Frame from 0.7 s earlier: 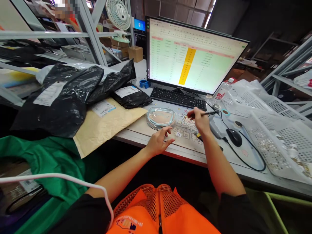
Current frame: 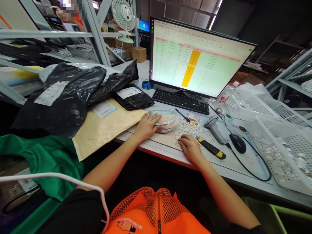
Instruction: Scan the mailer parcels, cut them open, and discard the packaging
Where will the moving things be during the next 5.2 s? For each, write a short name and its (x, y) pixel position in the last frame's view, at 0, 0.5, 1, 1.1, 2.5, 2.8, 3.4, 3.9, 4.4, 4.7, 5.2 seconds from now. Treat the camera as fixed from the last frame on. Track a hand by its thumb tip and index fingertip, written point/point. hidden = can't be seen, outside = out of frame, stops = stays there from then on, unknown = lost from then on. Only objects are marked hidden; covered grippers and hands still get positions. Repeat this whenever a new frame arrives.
clear zip pouch with light blue trim: (164, 121) (165, 122) (166, 122) (165, 122) (170, 129) (169, 130) (171, 149) (171, 180) (173, 187) (175, 187) (166, 167)
small white numbered sticker: (179, 138) (183, 146) (184, 159) (184, 159) (193, 138) (170, 129) (166, 153) (161, 184) (163, 191) (165, 190) (157, 172)
left hand: (161, 126)/(161, 116) (160, 126)/(161, 116) (161, 127)/(161, 117) (161, 126)/(161, 117) (166, 128)/(163, 115) (167, 127)/(161, 112) (165, 147)/(157, 128) (163, 177)/(160, 149) (168, 184)/(168, 157) (169, 183)/(170, 159) (157, 148)/(162, 146)
right hand: (179, 141)/(177, 141) (179, 152)/(179, 147) (185, 162)/(181, 160) (185, 163)/(181, 163) (186, 133)/(186, 132) (176, 131)/(179, 130) (184, 165)/(187, 152) (196, 166)/(189, 161) (170, 165)/(163, 162) (172, 163)/(172, 163) (186, 162)/(187, 163)

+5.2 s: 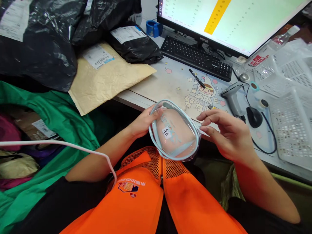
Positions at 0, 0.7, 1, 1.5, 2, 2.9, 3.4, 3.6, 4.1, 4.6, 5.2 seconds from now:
clear zip pouch with light blue trim: (174, 131) (182, 102) (176, 94) (184, 101) (183, 112) (186, 103) (184, 103) (187, 103) (183, 117) (182, 111) (184, 110)
small white numbered sticker: (167, 133) hidden hidden hidden (181, 111) hidden hidden hidden (180, 116) (180, 111) (184, 109)
left hand: (166, 109)/(170, 109) (187, 109)/(191, 84) (183, 101)/(190, 89) (190, 106)/(197, 91) (207, 99)/(193, 102) (202, 105)/(206, 86) (193, 102)/(196, 91) (195, 110)/(202, 95) (205, 101)/(201, 97) (208, 90)/(199, 92) (217, 82)/(202, 89)
right hand: (201, 127)/(201, 128) (199, 93)/(199, 98) (195, 97)/(194, 100) (207, 93)/(207, 96) (211, 96)/(209, 98) (206, 95)/(202, 99) (203, 99)/(198, 104) (203, 101)/(199, 105) (211, 102)/(207, 106) (218, 116)/(214, 119) (188, 130)/(185, 132)

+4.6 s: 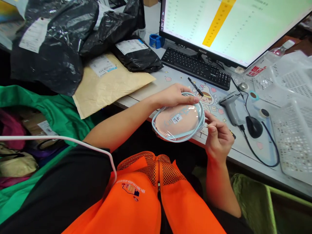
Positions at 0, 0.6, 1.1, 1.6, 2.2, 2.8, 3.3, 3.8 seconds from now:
clear zip pouch with light blue trim: (178, 119) (181, 118) (172, 111) (182, 106) stops
small white numbered sticker: (176, 118) (180, 117) (171, 111) (182, 103) stops
black wired mouse: (254, 127) (254, 127) (254, 127) (254, 127) (250, 126) (247, 124) stops
left hand: (201, 100)/(194, 101) (210, 93)/(196, 98) (204, 93)/(190, 97) (192, 69)/(188, 73) (170, 67)/(169, 68) (179, 66)/(174, 58) (179, 68)/(174, 59) (179, 68)/(174, 59)
right hand: (210, 125)/(207, 129) (182, 138)/(179, 140) (188, 135)/(189, 134) (205, 110)/(200, 118) (248, 126)/(258, 121) (244, 124)/(249, 118) stops

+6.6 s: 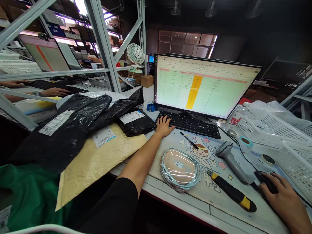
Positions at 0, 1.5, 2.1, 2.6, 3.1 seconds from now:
clear zip pouch with light blue trim: (179, 169) (180, 167) (204, 207) hidden hidden
small white numbered sticker: (179, 164) (178, 162) (201, 202) hidden hidden
black wired mouse: (267, 182) (264, 178) (276, 191) stops
left hand: (174, 126)/(171, 120) (177, 194)/(181, 153) outside/(210, 200) (115, 159)/(117, 141) (97, 169)/(110, 152)
right hand: (261, 182)/(263, 173) (260, 177)/(262, 168) (226, 225)/(214, 208) unknown

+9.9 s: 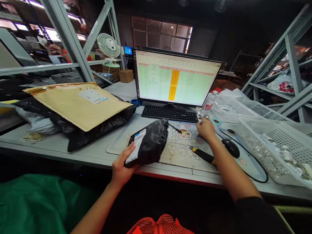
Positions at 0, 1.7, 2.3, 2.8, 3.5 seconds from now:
small black mailer parcel: (148, 143) (147, 140) (146, 139) (155, 147) (155, 146)
gray barcode scanner: (202, 117) (207, 140) stops
black and yellow utility knife: (203, 155) (153, 129) (162, 157) (201, 153) (206, 158)
left hand: (141, 160)/(137, 146) (134, 139)/(136, 152) (129, 141)/(130, 155) (144, 152)/(137, 164) (166, 147)/(163, 147)
right hand: (197, 124)/(199, 119) (154, 131)/(156, 126) (164, 157)/(163, 156) (203, 154)/(203, 147) (162, 137)/(155, 129)

